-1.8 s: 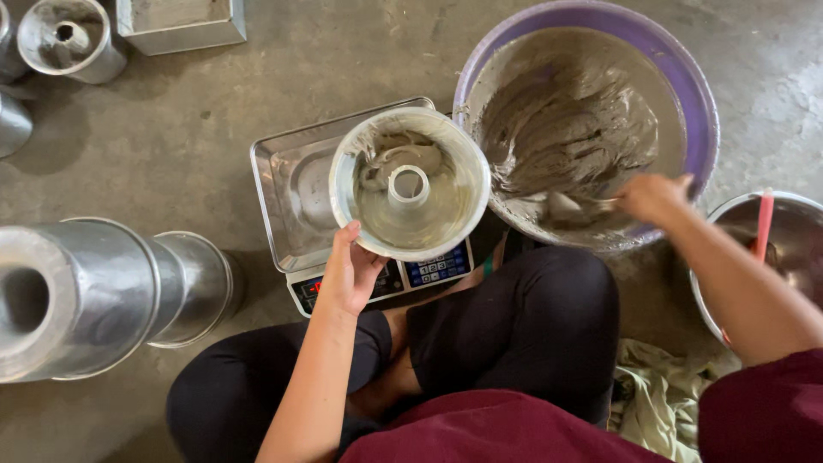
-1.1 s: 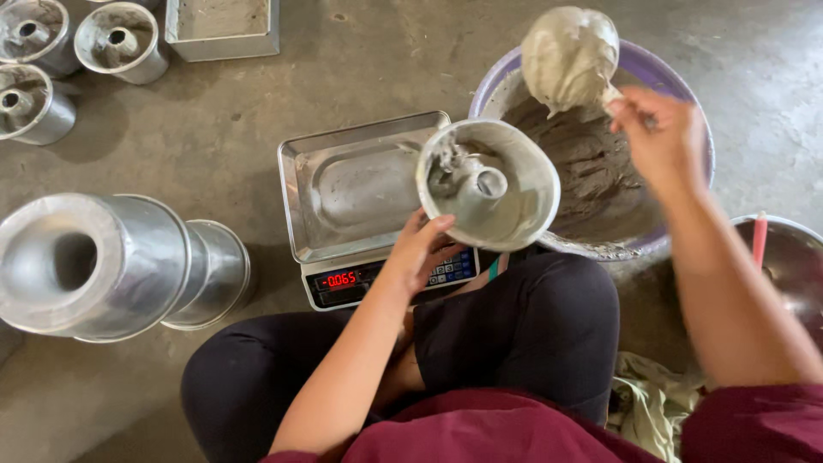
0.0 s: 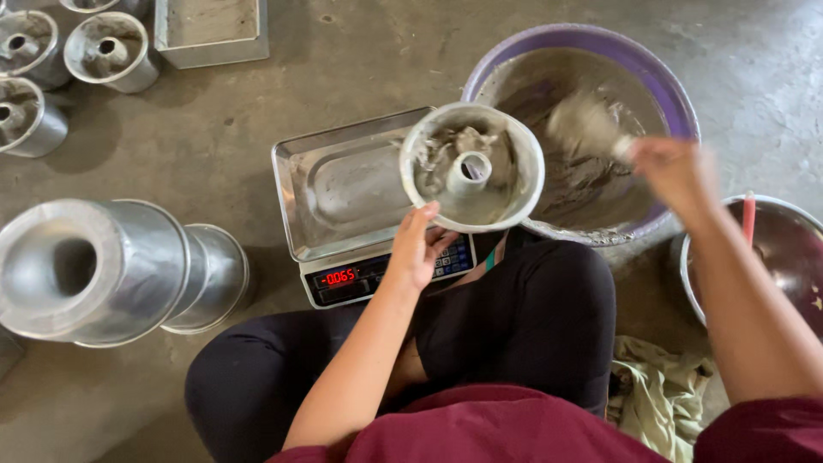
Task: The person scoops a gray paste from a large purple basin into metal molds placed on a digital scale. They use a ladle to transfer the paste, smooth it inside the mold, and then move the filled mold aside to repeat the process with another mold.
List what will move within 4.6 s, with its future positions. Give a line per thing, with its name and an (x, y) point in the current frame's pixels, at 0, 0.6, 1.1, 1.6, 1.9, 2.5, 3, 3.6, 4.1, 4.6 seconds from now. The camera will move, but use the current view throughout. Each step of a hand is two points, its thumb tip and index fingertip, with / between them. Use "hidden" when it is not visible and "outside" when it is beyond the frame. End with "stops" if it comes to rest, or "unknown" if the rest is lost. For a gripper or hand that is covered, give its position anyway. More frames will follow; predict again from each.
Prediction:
round metal tube mold: (472, 168) (410, 173) (405, 180) (405, 181) (407, 181) (406, 179) (364, 177) (376, 176) stops
white paste-coated ladle: (597, 131) (543, 193) (563, 170) (547, 198) (511, 179) (430, 138) (395, 133) (572, 198) (557, 197) (388, 177)
left hand: (431, 206)/(434, 203) (373, 221)/(383, 213) (370, 225)/(378, 219) (369, 226)/(377, 222) (377, 230)/(381, 226) (410, 233)/(396, 226) (377, 216)/(375, 215) (324, 253)/(314, 245) (316, 255)/(311, 242) (341, 218)/(338, 207)
right hand: (636, 156)/(631, 148) (564, 191)/(562, 188) (597, 174)/(588, 177) (588, 194)/(586, 196) (530, 188)/(523, 198) (480, 135)/(483, 138) (422, 152)/(416, 156) (591, 189)/(609, 184) (570, 199)/(566, 190) (427, 151)/(424, 159)

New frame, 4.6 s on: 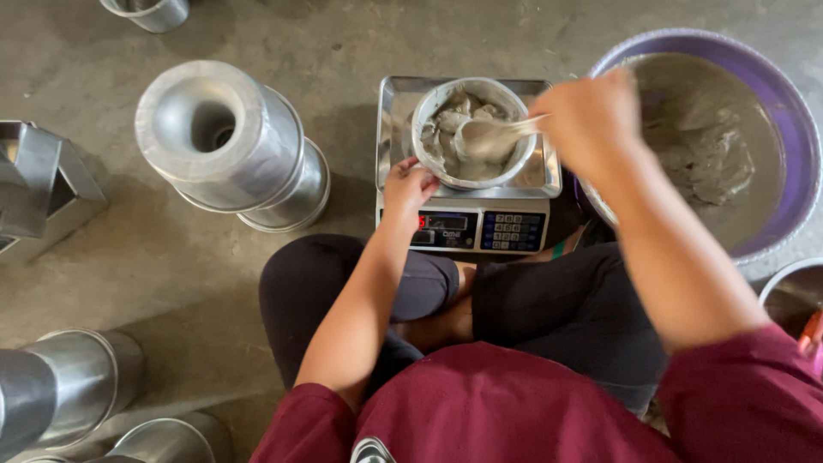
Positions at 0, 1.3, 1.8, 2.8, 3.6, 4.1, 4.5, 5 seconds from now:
round metal tube mold: (473, 132) (475, 134) (463, 135) (452, 135) (453, 135) (458, 129) stops
white paste-coated ladle: (495, 135) (465, 89) (477, 81) (472, 93) (493, 116) (749, 38) (629, 209) (642, 181)
left hand: (424, 167)/(421, 158) (419, 157)/(422, 156) (434, 185)/(425, 183) (410, 157)/(405, 154) (430, 175)/(424, 179) (422, 194)/(426, 193) (380, 186)/(383, 180) (382, 179)/(381, 176)
right hand: (545, 119)/(537, 127) (486, 81)/(486, 61) (493, 63)/(513, 52) (494, 81)/(503, 87) (520, 120)/(534, 129) (763, 123)/(759, 112) (660, 217)/(662, 212) (652, 212)/(649, 205)

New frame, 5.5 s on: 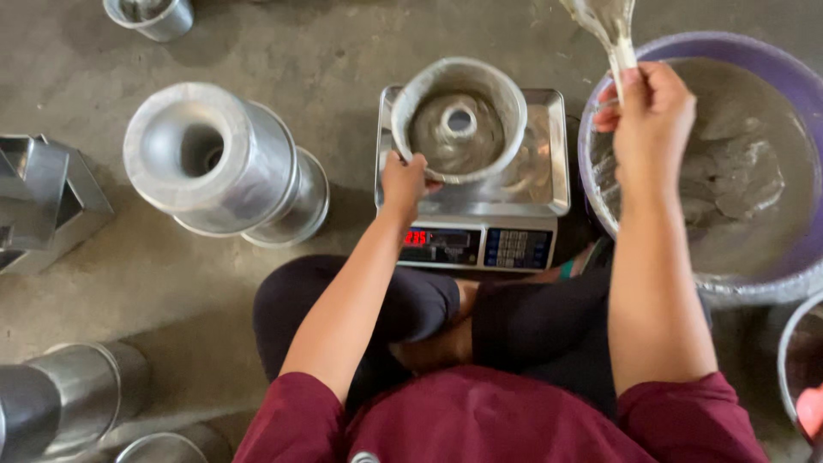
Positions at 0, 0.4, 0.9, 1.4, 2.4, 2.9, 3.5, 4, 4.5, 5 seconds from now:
round metal tube mold: (459, 121) (364, 30) outside stops
white paste-coated ladle: (611, 28) outside outside (414, 16) (512, 46) (673, 107) (754, 175) (677, 177) (770, 145) (694, 108)
round metal tube mold: (207, 158) (207, 158) (207, 158) (207, 158) (344, 146) (505, 189) (484, 172) (482, 155) (477, 142) (479, 143)
left hand: (421, 155)/(416, 152) (356, 42)/(336, 49) (576, 37)/(569, 10) (340, 183)/(319, 156) (204, 176)/(235, 155) (437, 208)/(436, 172) (429, 196)/(437, 185) (428, 175)/(437, 167) (423, 164)/(429, 154) (423, 166)/(432, 157)
right hand: (631, 69)/(614, 74) (608, 43)/(594, 41) (617, 45)/(601, 48) (444, 91)/(430, 95) (512, 70)/(490, 78) (639, 152)/(628, 152) (758, 208)/(771, 220) (709, 198)/(710, 196) (774, 169)/(772, 162) (718, 133)/(708, 122)

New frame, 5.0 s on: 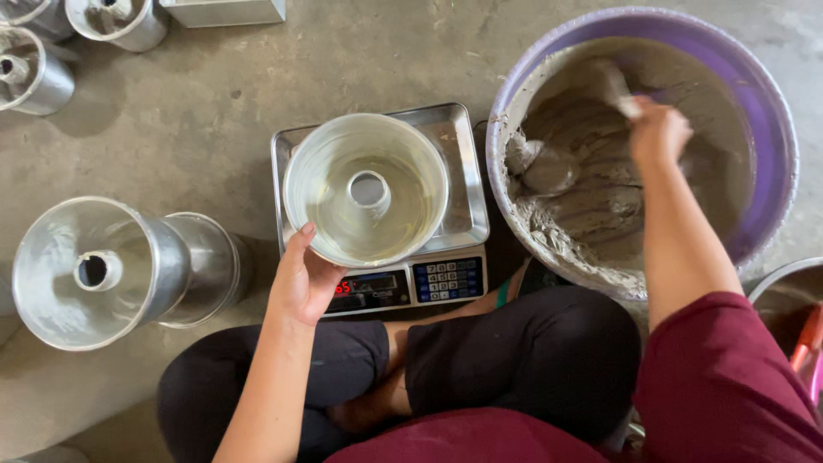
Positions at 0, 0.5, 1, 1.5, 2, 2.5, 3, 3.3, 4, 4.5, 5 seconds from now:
white paste-coated ladle: (615, 90) (599, 108) (610, 156) (571, 198) (562, 212) (570, 175) (555, 209) (572, 117) (533, 149) (672, 82) (623, 214)
round metal tube mold: (366, 190) (357, 196) (364, 197) (374, 204) (399, 212) (398, 215) (403, 218) (443, 220) (518, 219) (489, 213) (427, 195)
left hand: (309, 228)/(326, 209) (300, 232)/(315, 210) (309, 233)/(327, 213) (317, 238)/(339, 219) (341, 241)/(357, 225) (339, 243)/(356, 227) (348, 243)/(360, 230) (388, 240)/(396, 223) (456, 221)/(466, 207) (436, 227)/(447, 212) (365, 228)/(384, 218)
right hand: (643, 113)/(631, 103) (621, 114)/(603, 102) (659, 175)/(643, 163) (626, 207)/(615, 213) (586, 226)/(590, 224) (635, 200)/(618, 190) (574, 220)/(574, 220) (587, 171)/(586, 164) (669, 151)/(644, 143) (729, 145)/(729, 131) (649, 217)/(649, 214)

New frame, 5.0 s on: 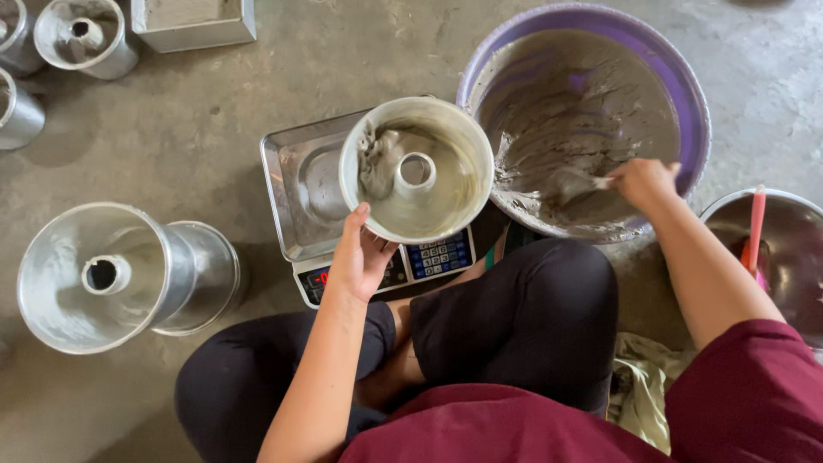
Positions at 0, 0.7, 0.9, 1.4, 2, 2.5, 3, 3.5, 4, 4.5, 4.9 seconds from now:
white paste-coated ladle: (581, 184) (543, 35) (481, 105) (472, 124) (602, 164) (566, 118) (553, 149) (537, 193) (520, 188) (525, 47) (436, 90)
round metal tube mold: (415, 170) (450, 160) (475, 158) (454, 164) (411, 160) (384, 156) (385, 158) (390, 159) (384, 161) (437, 159) (427, 160)
left hand: (361, 210)/(375, 203) (424, 208)/(410, 190) (455, 203)/(443, 185) (421, 209)/(418, 195) (385, 216)/(382, 195) (355, 216)/(353, 212) (354, 218)/(357, 207) (353, 215)/(361, 208) (352, 221)/(356, 215) (423, 214)/(417, 203) (420, 214)/(413, 203)
right hand: (603, 182)/(603, 181) (589, 90)/(587, 78) (548, 95)/(548, 95) (525, 118)/(512, 118) (647, 169)/(656, 171) (588, 132)/(572, 124) (589, 154)/(571, 153) (575, 179)/(568, 181) (543, 196)/(540, 195) (575, 93)/(573, 75) (510, 94)/(493, 87)

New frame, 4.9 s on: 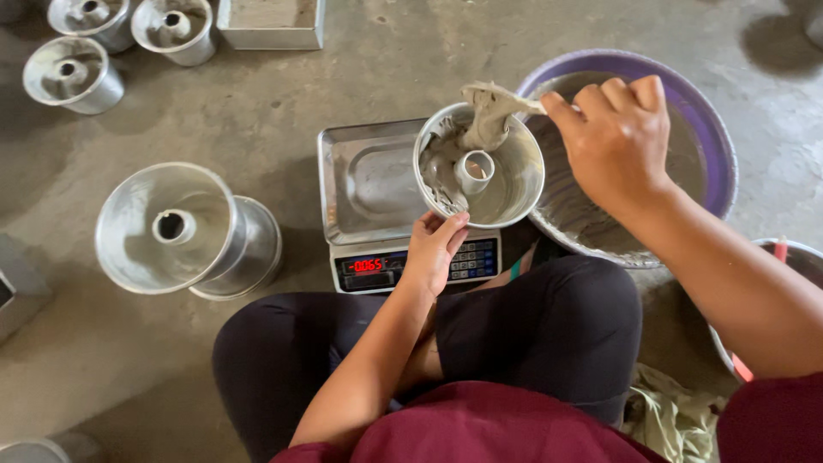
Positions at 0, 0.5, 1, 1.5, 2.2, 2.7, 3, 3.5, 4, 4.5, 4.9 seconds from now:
white paste-coated ladle: (502, 103) (461, 102) (615, 227) (573, 230) (457, 147) (450, 111) (652, 65) (592, 193) (459, 177) (415, 191) (589, 125)
round metal tube mold: (478, 166) (416, 172) stops
left hand: (459, 218)/(452, 209) (410, 209)/(409, 210) (362, 232)/(351, 224) (367, 231)/(361, 221) (338, 232)/(334, 221) (319, 243)/(317, 230) (314, 244)/(313, 232) (315, 244)/(313, 232) (371, 232)/(371, 221) (389, 223)/(386, 214) (341, 232)/(347, 221)
right hand: (568, 114)/(552, 105) (478, 137)/(473, 128) (643, 221)/(643, 221) (598, 234)/(597, 230) (494, 199)/(488, 178) (464, 156)/(445, 144) (636, 128)/(633, 105) (600, 209)/(615, 206) (513, 178)/(504, 175) (451, 198)/(452, 203) (607, 154)/(591, 157)

